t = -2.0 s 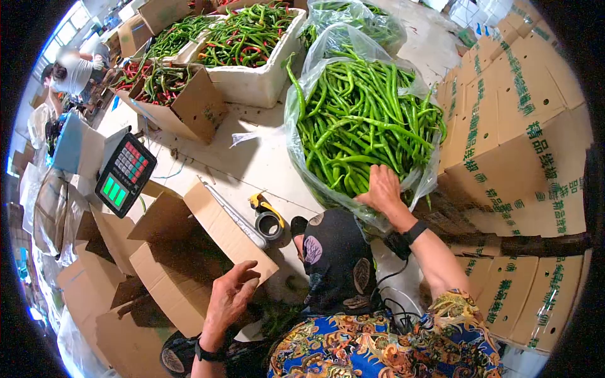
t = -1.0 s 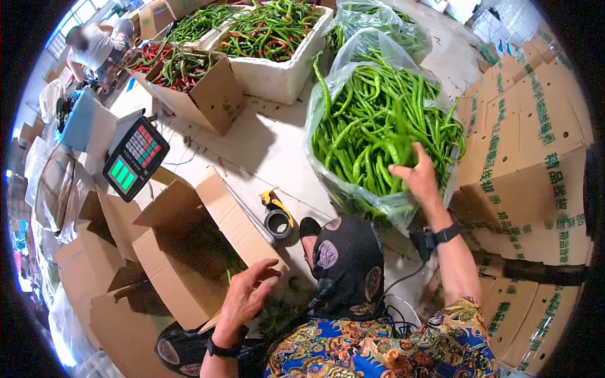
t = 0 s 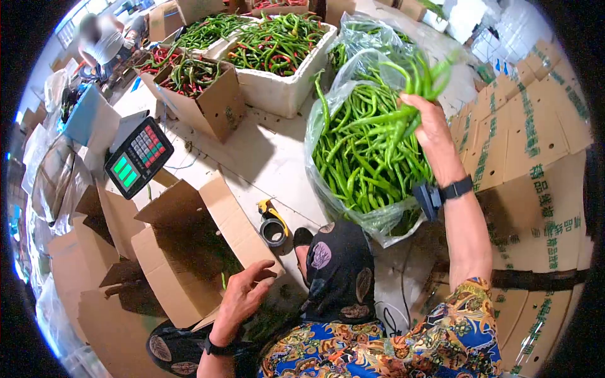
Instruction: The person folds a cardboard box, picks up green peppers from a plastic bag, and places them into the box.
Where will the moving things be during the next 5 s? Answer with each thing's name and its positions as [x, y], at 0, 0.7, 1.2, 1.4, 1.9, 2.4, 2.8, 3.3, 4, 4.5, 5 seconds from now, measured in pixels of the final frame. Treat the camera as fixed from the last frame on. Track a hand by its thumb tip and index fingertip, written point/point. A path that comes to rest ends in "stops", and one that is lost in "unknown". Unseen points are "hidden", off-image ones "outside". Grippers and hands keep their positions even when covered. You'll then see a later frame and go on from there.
bunch of green peppers: [414, 99] [332, 228] [285, 268] [292, 264] [281, 274] [330, 248] [301, 261] [291, 271] [274, 276] [295, 262] [283, 259]
left hand: [271, 281]/[271, 264] [246, 286]/[250, 271] [223, 303]/[221, 285] [197, 303]/[197, 284] [236, 286]/[239, 270] [246, 321]/[238, 305] [235, 337]/[227, 327] [233, 312]/[237, 299] [249, 308]/[235, 284] [168, 276]/[172, 263] [183, 266]/[166, 253]
right hand: [406, 95]/[403, 89] [309, 253]/[293, 220] [263, 269]/[251, 251] [265, 273]/[250, 257] [251, 299]/[245, 283] [301, 256]/[296, 251] [273, 274]/[261, 264] [261, 281]/[247, 264] [247, 293]/[233, 277] [265, 250]/[247, 254] [253, 255]/[239, 246]

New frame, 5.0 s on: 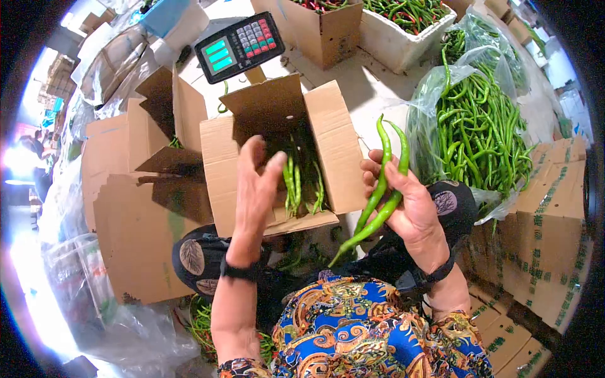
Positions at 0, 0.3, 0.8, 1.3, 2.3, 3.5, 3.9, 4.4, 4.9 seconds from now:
bunch of green peppers: [389, 189] [353, 176] [328, 196] [298, 182] stops
bunch of green peppers: hidden hidden hidden hidden hidden [487, 170] [507, 159] [535, 141] hidden
left hand: [281, 157]/[257, 139] [354, 211]/[337, 169] [335, 212]/[342, 196] [262, 155]/[253, 149] [309, 167]/[308, 158] [312, 168]/[314, 160] [309, 171]/[310, 163] [311, 169]/[311, 161] [314, 167]/[313, 157]
right hand: [392, 165]/[373, 152] [372, 169]/[357, 145] [367, 168]/[356, 160] [471, 170]/[472, 168] [453, 181]/[451, 167] [480, 180]/[479, 166] [504, 170]/[501, 158] [537, 137]/[533, 136] [479, 126]/[481, 116]

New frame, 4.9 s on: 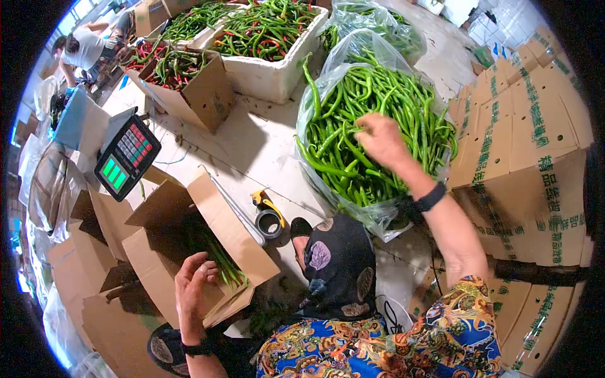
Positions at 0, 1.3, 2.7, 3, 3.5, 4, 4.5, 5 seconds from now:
bunch of green peppers: hidden hidden [340, 104] [345, 103] [373, 95] [434, 67] [447, 132] [329, 254]
left hand: [205, 265]/[205, 253] [208, 269]/[208, 257] [214, 268]/[211, 253] [215, 265]/[213, 251] [215, 271]/[213, 255] [219, 273]/[217, 259] [217, 280]/[220, 264] [309, 303]/[310, 279]
right hand: [362, 134]/[361, 121] [348, 107]/[350, 100] [328, 104]/[328, 100] [338, 93]/[337, 97] [367, 96]/[367, 95] [425, 64]/[426, 55] [468, 92]/[450, 81] [328, 260]/[312, 240]

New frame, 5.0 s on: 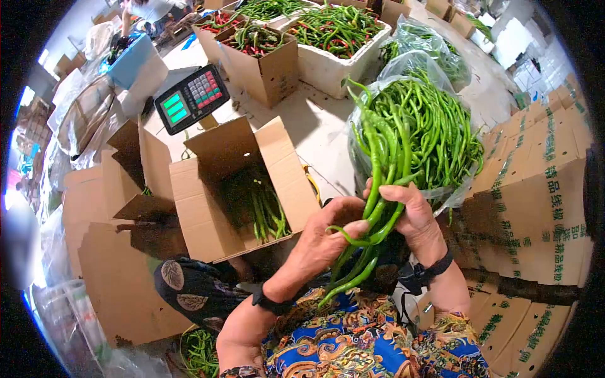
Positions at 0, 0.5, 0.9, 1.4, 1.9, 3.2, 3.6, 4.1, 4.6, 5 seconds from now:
bunch of green peppers: [388, 184] [362, 200] [341, 196] [345, 188] [340, 189] [317, 195] [321, 210] [346, 207] [340, 205] [344, 193]
long green pepper: [374, 180] [257, 201] [252, 204] hidden hidden hidden hidden hidden hidden hidden
long green pepper: hidden hidden [330, 204] [269, 210] [249, 199] hidden hidden hidden hidden hidden
pair of green peppers: hidden hidden hidden hidden hidden [282, 172] [285, 183] [245, 198] [234, 202] [246, 211]
curved green pepper: hidden hidden hidden hidden hidden hidden hidden [332, 266] [336, 257] [332, 233]
left hand: [365, 223]/[366, 207] [250, 220]/[263, 210] [242, 221]/[239, 206] [266, 231]/[276, 223] [247, 219]/[241, 201] [280, 186]/[291, 180] [282, 181]/[289, 177] [230, 183]/[249, 169] [223, 188]/[236, 176] [315, 265]/[319, 237]
right hand: [386, 188]/[373, 176] [354, 192]/[341, 182] [329, 177]/[318, 173] [332, 174]/[320, 171] [330, 168]/[312, 164] [307, 228]/[288, 216] [301, 228]/[290, 221] [326, 213]/[308, 208] [325, 209]/[308, 205] [330, 179]/[312, 176]

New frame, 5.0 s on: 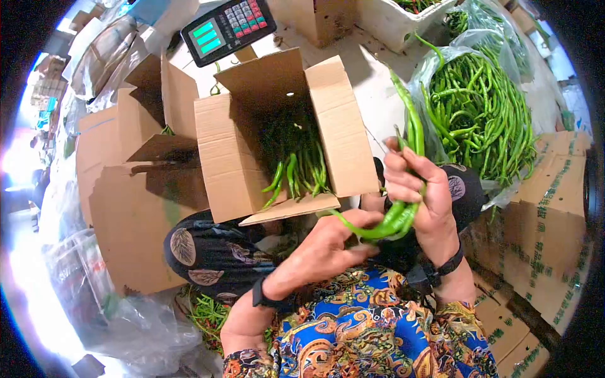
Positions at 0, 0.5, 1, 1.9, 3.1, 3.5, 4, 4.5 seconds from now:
bunch of green peppers: [413, 165] [420, 160] [379, 165] [336, 153] [302, 160] stops
curved green pepper: [402, 217] [308, 183] [302, 161] hidden hidden hidden hidden hidden
left hand: [372, 248]/[382, 216] [310, 185]/[321, 167] [383, 181]/[376, 164] [341, 161]/[341, 142] [284, 155]/[276, 138] [304, 150]/[306, 141] [312, 147]/[312, 138] [312, 150]/[313, 141]
right hand: [413, 151]/[392, 141] [439, 139]/[401, 140] [385, 175]/[367, 157] [417, 130]/[390, 115] [484, 158]/[472, 151] [452, 117]/[457, 118] [446, 90]/[456, 92] [448, 95]/[458, 98]

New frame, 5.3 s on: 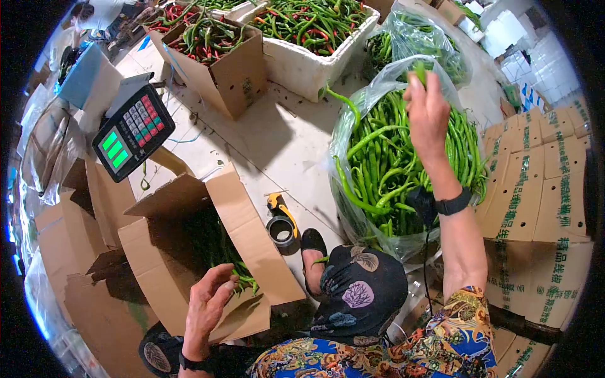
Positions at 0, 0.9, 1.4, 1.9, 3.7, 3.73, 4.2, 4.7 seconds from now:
small bunch of green peppers: hidden [381, 141] [475, 177] [349, 352] hidden hidden hidden hidden
long green pepper: hidden hidden hidden hidden [446, 207] [447, 234] outside hidden
left hand: [231, 284]/[231, 269] [230, 286]/[230, 270] [240, 302]/[239, 282] [351, 370]/[322, 315] outside/[161, 371] outside/[173, 366] outside/[230, 375] outside
right hand: [403, 83]/[407, 84] [380, 140]/[385, 136] [481, 159]/[470, 155] outside [478, 219]/[478, 214] [478, 237]/[478, 233] [404, 218]/[396, 206] [370, 151]/[385, 147]

